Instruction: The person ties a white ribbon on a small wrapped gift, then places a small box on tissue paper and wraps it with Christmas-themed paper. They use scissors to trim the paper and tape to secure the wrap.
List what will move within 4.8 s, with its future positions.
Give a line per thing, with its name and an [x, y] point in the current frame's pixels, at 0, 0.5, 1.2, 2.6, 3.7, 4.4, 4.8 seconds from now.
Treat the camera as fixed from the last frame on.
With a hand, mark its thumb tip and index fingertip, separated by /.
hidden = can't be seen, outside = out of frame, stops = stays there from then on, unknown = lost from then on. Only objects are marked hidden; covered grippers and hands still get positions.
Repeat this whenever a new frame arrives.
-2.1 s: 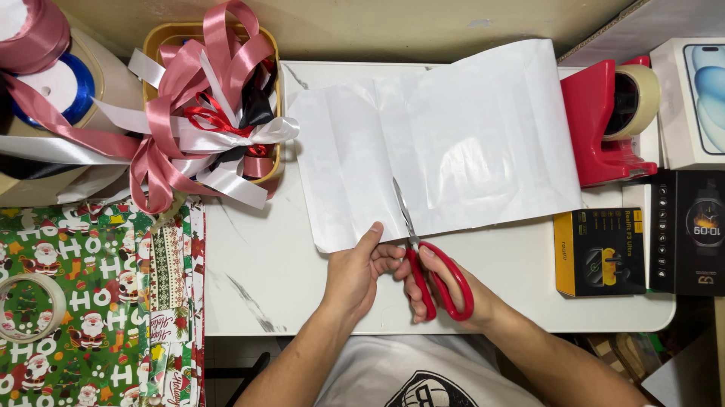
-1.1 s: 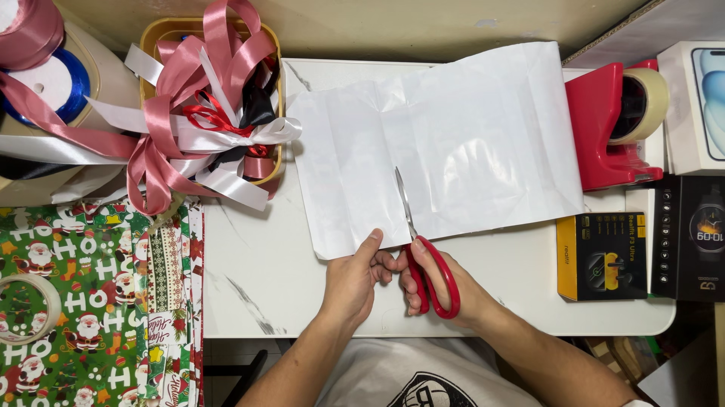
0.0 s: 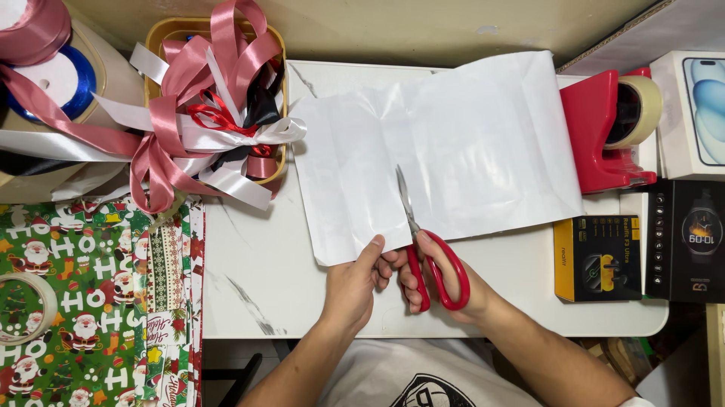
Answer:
red-handled scissors: [421, 244] [417, 237] [415, 225] [417, 224] [410, 197] [408, 188] [400, 164]
small green reindeer wrapping paper piece with white back: [349, 175] [346, 176] [350, 183] [353, 184] [353, 190] [354, 195] [355, 197]
left hand: [378, 240]/[390, 251] [373, 239]/[382, 251] [375, 243]/[385, 260] [375, 244]/[388, 260] [382, 252]/[393, 266] stops
right hand: [423, 234]/[391, 266] [418, 223]/[397, 266] [414, 215]/[397, 247] [414, 212]/[405, 248] [403, 188]/[391, 217] [403, 177]/[384, 204] [394, 154]/[375, 182]

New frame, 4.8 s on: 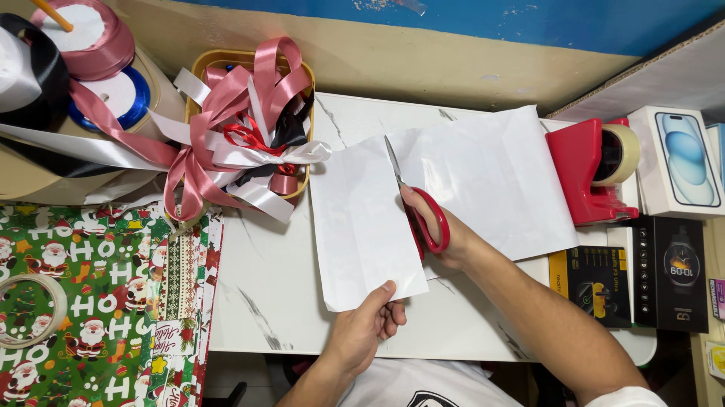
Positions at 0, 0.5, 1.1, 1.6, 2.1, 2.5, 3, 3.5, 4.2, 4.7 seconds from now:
red-handled scissors: [408, 197] [404, 196] [435, 204] [376, 234] [232, 232] [182, 231] [203, 200] stops
large white-backed wrapping paper sheet: [481, 187] [483, 190] [441, 184] [441, 184] [441, 184] [441, 184] [441, 184] [441, 184] [446, 166] [400, 192]
small green reindeer wrapping paper piece with white back: [365, 224] [362, 225] [323, 265] outside outside outside [42, 280] [26, 298] stops
loose roll of clear tape: [28, 310] [28, 310] [28, 310] [28, 310] [3, 323] outside outside hidden hidden outside
left hand: [389, 282]/[399, 294] [385, 283]/[398, 294] [330, 332]/[324, 307] outside [57, 361]/[41, 370] [89, 339]/[66, 349] outside [30, 332]/outside [346, 188]/[347, 159] [198, 120]/[198, 113]
right hand: [404, 186]/[384, 211] [399, 187]/[388, 219] [423, 213]/[417, 231] [362, 263]/[364, 260] [220, 270]/[232, 238] [145, 275]/[154, 239] [108, 257]/[119, 250] [164, 307]/[160, 279] [462, 254]/[468, 219] [397, 269]/[401, 246]

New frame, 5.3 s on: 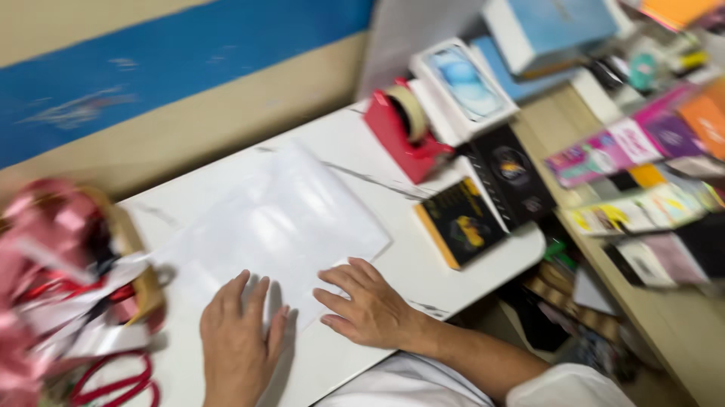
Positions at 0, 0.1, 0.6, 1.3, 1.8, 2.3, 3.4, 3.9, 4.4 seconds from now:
large white-backed wrapping paper sheet: [272, 237] [280, 224] [289, 243] stops
black smartwatch box: [509, 177] [509, 177] [509, 177] [524, 170] [508, 181] [298, 253] [298, 226] [514, 156] [493, 155]
light blue phone box with white sides: [553, 27] [553, 27] [553, 27] [553, 27] [553, 27] [553, 27] [553, 27] [553, 27] outside
left hand: [281, 312]/[262, 283] [300, 301]/[281, 268] [311, 301]/[298, 266] [278, 300]/[249, 278] [271, 318]/[220, 293] [245, 336]/[203, 323] [256, 331]/[212, 314] [259, 321]/[232, 303] [254, 330]/[231, 309]
right hand: [328, 324]/[318, 293] [350, 296]/[348, 269] [491, 183]/[536, 140] [489, 136]/[552, 77] [491, 209]/[532, 154] [269, 285]/[288, 223] [300, 269]/[319, 196] [507, 184]/[538, 139] [548, 21]/[535, 40]

